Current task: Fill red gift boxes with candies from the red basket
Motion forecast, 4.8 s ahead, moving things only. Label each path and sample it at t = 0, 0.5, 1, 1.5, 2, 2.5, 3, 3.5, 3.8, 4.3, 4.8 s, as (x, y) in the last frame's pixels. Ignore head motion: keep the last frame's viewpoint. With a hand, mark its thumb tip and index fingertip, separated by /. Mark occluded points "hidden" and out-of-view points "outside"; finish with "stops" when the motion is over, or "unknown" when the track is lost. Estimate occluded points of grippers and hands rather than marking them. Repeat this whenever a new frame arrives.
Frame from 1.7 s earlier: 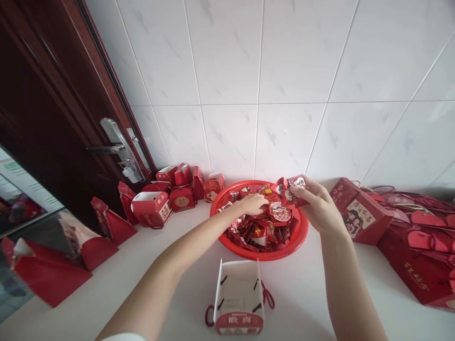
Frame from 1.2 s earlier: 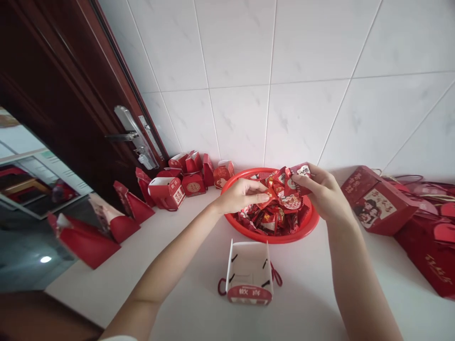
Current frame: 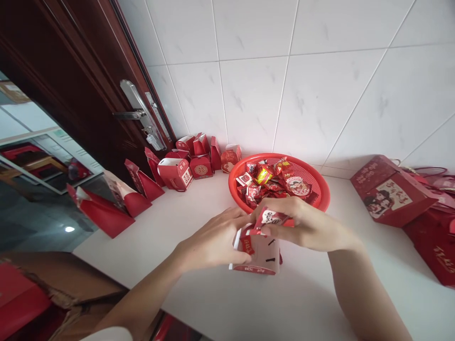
red gift box with white characters and cord handles: (256, 252) (258, 256) (258, 255) (259, 247) (258, 253) (265, 258) (262, 260) (261, 266) (259, 265) (259, 265) (274, 268)
bunch of red and white wrapped candies: (269, 221) (254, 246) (256, 250) (257, 252) (257, 252) hidden hidden hidden hidden hidden hidden
left hand: (248, 256)/(256, 235) (245, 268)/(261, 233) (244, 268)/(261, 229) (250, 258)/(263, 219) (257, 257)/(263, 231) (271, 283)/(279, 244) (270, 280)/(273, 237) (262, 260)/(264, 250) (256, 248)/(261, 249) (255, 249)/(259, 226) (268, 250)/(269, 233)
right hand: (259, 230)/(257, 233) (263, 237)/(249, 248) (260, 229)/(242, 229) (280, 214)/(266, 212) (269, 250)/(274, 269) (268, 257)/(263, 254) (273, 271)/(266, 272) (284, 262)/(281, 250) (279, 272)/(280, 280) (284, 276)/(290, 284) (303, 260)/(297, 259)

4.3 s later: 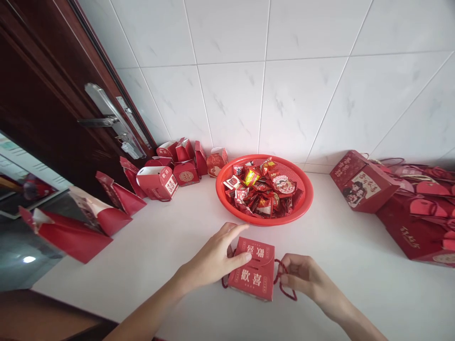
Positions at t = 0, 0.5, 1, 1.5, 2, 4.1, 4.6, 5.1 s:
red gift box with white characters and cord handles: (252, 269) (266, 270) (288, 266) (307, 257) (314, 251) hidden hidden hidden
red gift box with white label panel: (157, 183) (157, 183) (157, 183) (157, 183) (157, 183) (157, 183) (157, 183) (168, 208)
left hand: (247, 253)/(250, 229) (260, 253)/(260, 236) (298, 254)/(305, 243) (310, 258)/(310, 222) (316, 263)/(313, 243) (300, 294)/(309, 300) (259, 239)/(269, 246) unknown
right hand: (277, 276)/(284, 283) (293, 258)/(288, 258) (288, 252)/(291, 255) (313, 235)/(312, 243) (310, 237)/(316, 242) unknown

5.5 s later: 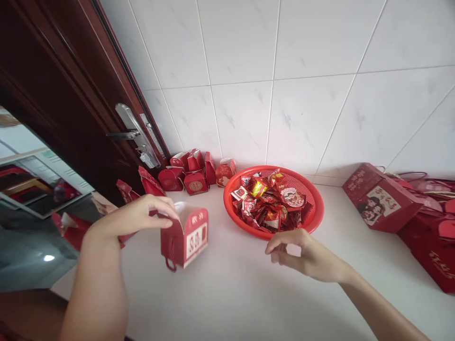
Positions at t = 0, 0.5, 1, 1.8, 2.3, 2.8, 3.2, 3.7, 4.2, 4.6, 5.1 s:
red gift box with white label panel: (184, 235) (266, 285) stops
left hand: (174, 223)/(178, 226) (255, 297)/(268, 303) (261, 193)/(270, 197) (271, 199)/(268, 205) (266, 202)/(272, 203) (269, 197)/(276, 198) (278, 188)/(283, 182) (259, 194)/(268, 198) (260, 199)/(264, 202) (272, 184)/(272, 185) (274, 184)/(280, 180)
right hand: (271, 257)/(267, 261) (284, 224)/(279, 228) (288, 183)/(283, 183) (295, 195)/(287, 188) (298, 185)/(293, 181) (287, 185)/(285, 186) (280, 186)/(280, 193) (293, 183)/(298, 185) (289, 188)/(289, 189) (288, 188)/(287, 188) (280, 188)/(279, 189)

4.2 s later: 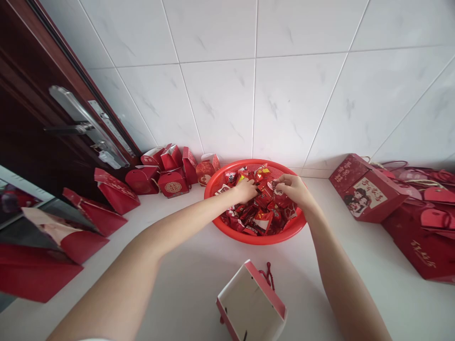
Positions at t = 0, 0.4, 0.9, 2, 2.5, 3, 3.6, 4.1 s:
bunch of red and gold wrapped candies: (278, 190) (277, 189) (276, 193) (270, 187) (275, 190) (277, 188) (296, 166) (303, 180)
left hand: (247, 198)/(251, 201) (258, 182)/(258, 183) (261, 182)/(267, 178) (247, 182)/(243, 178) (243, 204)/(245, 199) (252, 198)/(248, 202) (245, 200)/(249, 203) (239, 196)/(243, 200)
right hand: (277, 186)/(277, 186) (276, 186)/(274, 185) (267, 187)/(266, 187) (269, 187)/(274, 190) (274, 184)/(274, 181) (272, 185)/(275, 177) (291, 166)/(294, 161) (289, 177)/(301, 179)

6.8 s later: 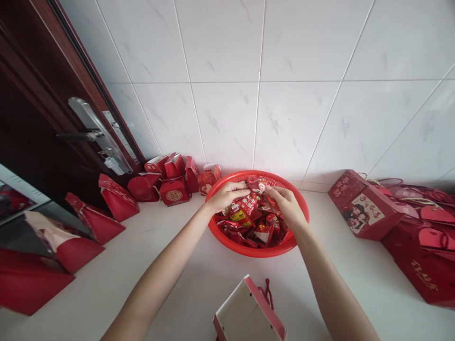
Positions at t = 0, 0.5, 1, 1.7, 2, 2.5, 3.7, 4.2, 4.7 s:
bunch of red and gold wrapped candies: (271, 200) (271, 202) (266, 199) (262, 203) (258, 213) (256, 221) stops
red candy packet with white lettering: (248, 203) (241, 206) (242, 207) (238, 221) (237, 231) stops
left hand: (253, 192)/(255, 196) (246, 194)/(252, 194) (249, 196)/(254, 194) (244, 209)/(252, 201) (242, 220)/(246, 223) (230, 191)/(233, 194) (229, 199)/(241, 197) (241, 201)/(243, 196) (251, 189)/(253, 188)
right hand: (264, 184)/(268, 199) (264, 190)/(261, 195) (262, 192)/(265, 194) (260, 197)/(262, 200) (255, 212)/(256, 215) (249, 228)/(250, 231) stops

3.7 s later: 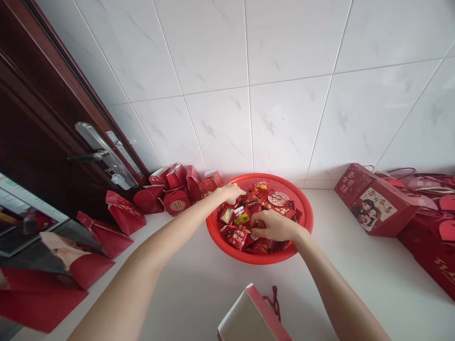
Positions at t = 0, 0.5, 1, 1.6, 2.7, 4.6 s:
bunch of red and gold wrapped candies: (259, 225) (259, 226) (258, 225) (267, 212) (269, 208) (271, 212)
left hand: (232, 204)/(244, 201) (245, 206)/(246, 200) (252, 193)/(254, 191) (246, 193)/(249, 197) (252, 200)/(243, 203) unknown
right hand: (253, 233)/(254, 234) (253, 232)/(253, 234) (253, 232)/(253, 234) (269, 216)/(265, 212) (274, 201)/(271, 203) (276, 211)/(263, 197)

